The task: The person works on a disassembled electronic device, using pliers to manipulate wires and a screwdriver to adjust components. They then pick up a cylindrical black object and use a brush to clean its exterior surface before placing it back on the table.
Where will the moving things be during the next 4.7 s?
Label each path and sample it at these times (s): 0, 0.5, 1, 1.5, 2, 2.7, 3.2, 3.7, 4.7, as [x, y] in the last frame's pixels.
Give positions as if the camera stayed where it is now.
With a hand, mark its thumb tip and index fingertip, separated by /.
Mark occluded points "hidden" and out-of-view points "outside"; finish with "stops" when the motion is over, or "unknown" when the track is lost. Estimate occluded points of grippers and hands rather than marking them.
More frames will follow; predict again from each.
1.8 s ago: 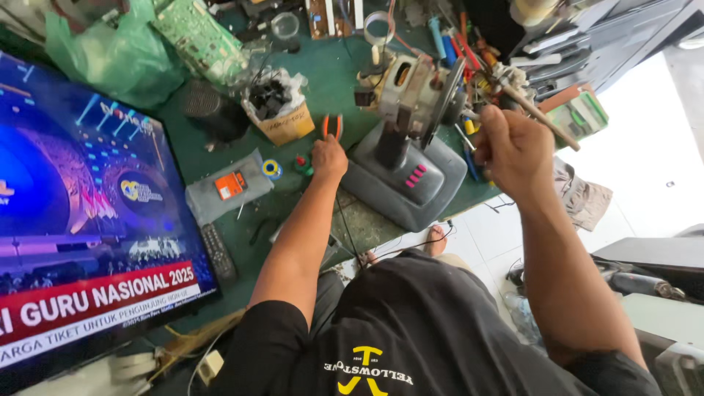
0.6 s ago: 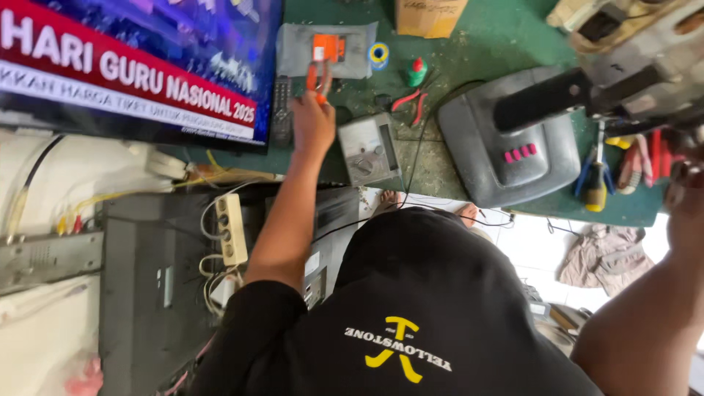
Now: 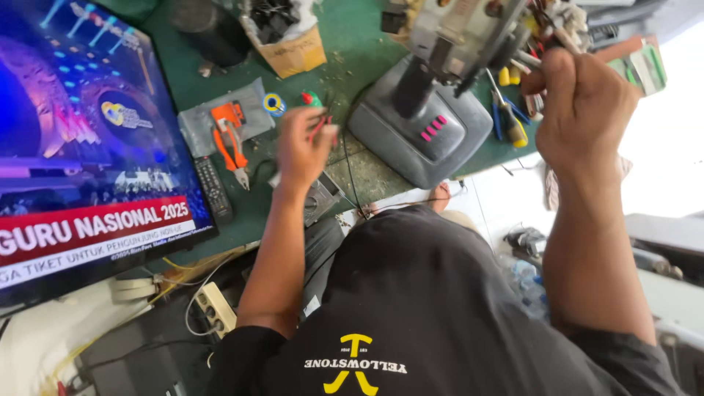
disassembled fan with motor and gray base: [435, 82] [426, 82] [407, 109] [413, 113] [434, 82] [446, 94] stops
motor wires with orange caps: hidden hidden [688, 165] [688, 165] [688, 165] [617, 161] [646, 64] [674, 54] [691, 49]
left hand: [330, 134]/[320, 116] [434, 98]/[429, 81] [430, 108]/[411, 110] [425, 121]/[401, 119] [445, 85]/[425, 83] [518, 144]/[518, 104] [588, 50]/[612, 23] [585, 56]/[568, 75] [546, 80]/[556, 70]
right hand: [560, 58]/[533, 84] [630, 125]/[598, 147] [642, 139]/[620, 149] [653, 125]/[631, 135] [641, 131]/[628, 143] [598, 166]/[631, 102] [575, 70]/[586, 42] [560, 70]/[591, 18] [641, 12]/outside

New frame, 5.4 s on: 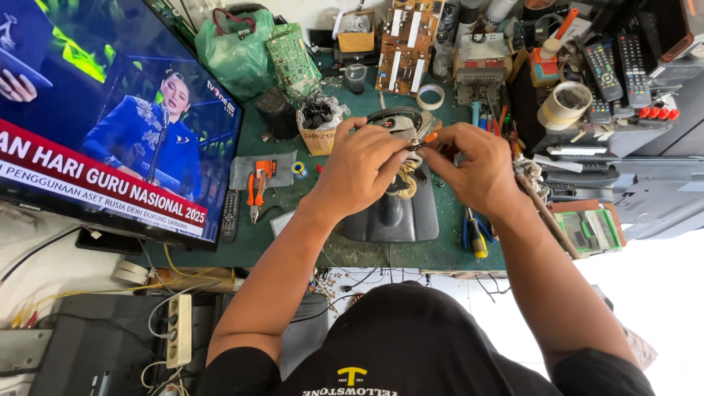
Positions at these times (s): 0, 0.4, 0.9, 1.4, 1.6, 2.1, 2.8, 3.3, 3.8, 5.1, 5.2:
motor wires with orange caps: [421, 142] [419, 140] [408, 156] [389, 150] [393, 148] [421, 144] [423, 151] [438, 160] [428, 153] [410, 159] [411, 157]
left hand: [409, 159]/[411, 153] [410, 158]/[416, 149] [395, 165]/[400, 151] [390, 162]/[382, 133] [393, 160]/[399, 147] [411, 157]/[424, 150] [415, 163]/[417, 162] [414, 158]/[417, 164] [415, 155]/[420, 155] [408, 173]/[409, 166] [408, 170]/[410, 163]
right hand: [424, 154]/[431, 148] [426, 155]/[420, 154] [415, 168]/[419, 161] [409, 158]/[409, 152] [413, 156]/[412, 150] [436, 149]/[436, 142] [436, 162]/[434, 158] [447, 180]/[457, 146] [431, 160]/[426, 152] [420, 172]/[417, 160] [418, 169]/[416, 160]

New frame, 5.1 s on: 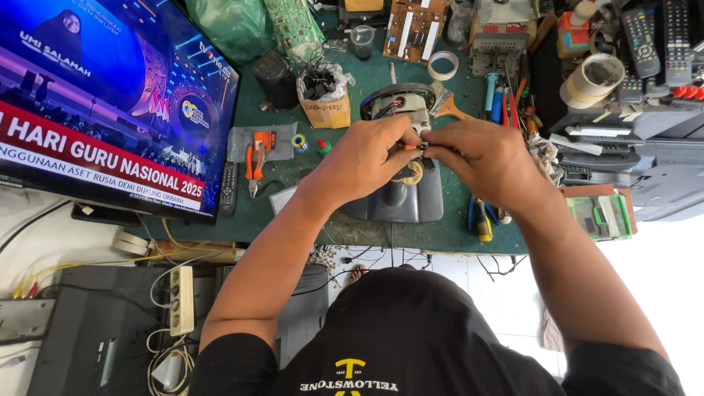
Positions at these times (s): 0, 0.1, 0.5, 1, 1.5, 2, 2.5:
motor wires with orange caps: [419, 146] [420, 145] [418, 138] [422, 134] [439, 122] [429, 139] [420, 156]
left hand: [415, 158]/[416, 151] [415, 155]/[418, 147] [420, 152]/[420, 134] [422, 153]/[411, 143] [439, 159]/[414, 150] [418, 155]/[410, 148] [326, 137]/[328, 127]
right hand: [428, 158]/[426, 143] [427, 154]/[424, 144] [431, 145]/[427, 138] [433, 149]/[422, 137] [454, 152]/[454, 137] [466, 155]/[455, 151] [433, 162]/[433, 161]

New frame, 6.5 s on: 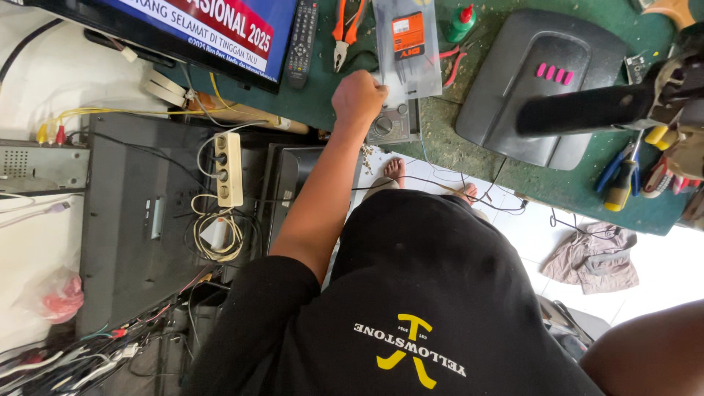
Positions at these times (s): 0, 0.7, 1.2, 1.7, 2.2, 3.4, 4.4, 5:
plastic packet with orange label: [408, 46] [410, 19] [426, 29] stops
black cable tie: hidden hidden [429, 123] hidden hidden outside outside outside
left hand: [383, 96]/[379, 101] [392, 83]/[396, 97] [427, 112]/[414, 105] outside outside outside outside outside

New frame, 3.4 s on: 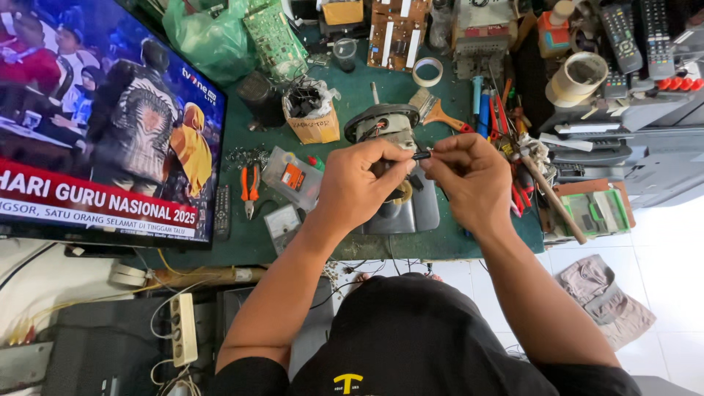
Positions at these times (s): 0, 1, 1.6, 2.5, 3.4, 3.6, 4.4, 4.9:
black cable tie: [422, 161] [429, 181] [418, 175] [420, 165] [424, 161] [423, 181] [420, 159] [418, 160]
left hand: [409, 165]/[413, 161] [409, 165]/[412, 154] [416, 156]/[418, 163] [416, 159]/[421, 159] [414, 166]/[433, 156] [413, 161]/[422, 158] [416, 162]/[416, 152] [412, 161]/[415, 156]
right hand: [429, 167]/[442, 155] [419, 172]/[421, 167] [431, 195]/[430, 185] [425, 169]/[427, 180] [425, 178]/[427, 186] [433, 213]/[432, 219] [426, 174]/[425, 170] [419, 174]/[421, 174]

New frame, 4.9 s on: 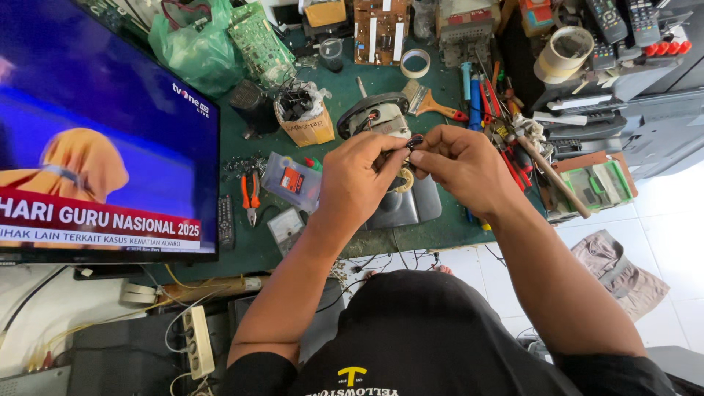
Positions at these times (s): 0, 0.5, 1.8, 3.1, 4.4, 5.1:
motor wires with orange caps: [415, 141] [413, 143] [431, 147] [392, 159] stops
black cable tie: [412, 147] [413, 145] [428, 156] hidden hidden hidden
blue-handled cutters: hidden hidden hidden [473, 192] [462, 167] [448, 161]
left hand: [406, 148]/[409, 144] [406, 151]/[408, 145] [420, 141]/[426, 144] [413, 191]/[424, 190] [417, 187]/[425, 184] [415, 188]/[424, 183]
right hand: [415, 162]/[417, 162] [420, 158]/[419, 161] [444, 160]/[431, 157] [476, 192]/[475, 194] [480, 158]/[470, 189] [454, 154]/[480, 186]

